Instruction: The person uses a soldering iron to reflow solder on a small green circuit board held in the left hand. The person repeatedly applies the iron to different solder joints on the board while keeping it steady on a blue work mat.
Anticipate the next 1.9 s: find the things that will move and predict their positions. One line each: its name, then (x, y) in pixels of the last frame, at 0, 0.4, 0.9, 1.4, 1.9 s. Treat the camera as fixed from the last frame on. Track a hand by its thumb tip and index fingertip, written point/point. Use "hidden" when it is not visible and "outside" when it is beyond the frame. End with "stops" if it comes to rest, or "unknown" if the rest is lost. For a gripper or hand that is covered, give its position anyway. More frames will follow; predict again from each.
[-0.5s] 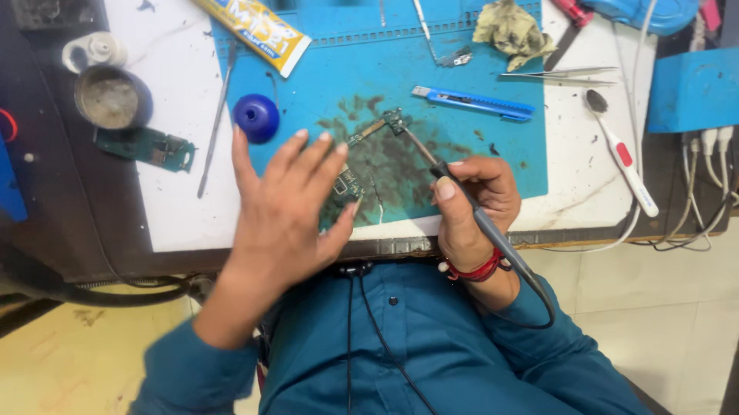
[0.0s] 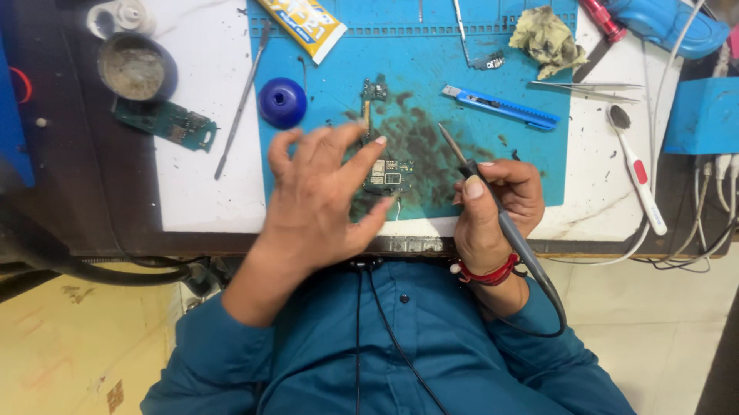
grey soldering iron: (498, 211) (474, 218) (461, 217) stops
small green circuit board with long narrow arm: (385, 173) (390, 158) (388, 149) stops
left hand: (390, 201)/(375, 146) (386, 190)/(372, 145) (382, 182)/(369, 149) stops
right hand: (477, 183)/(491, 170) (434, 185)/(446, 181) (421, 182)/(433, 180) (418, 182)/(428, 180) (417, 182)/(427, 179)

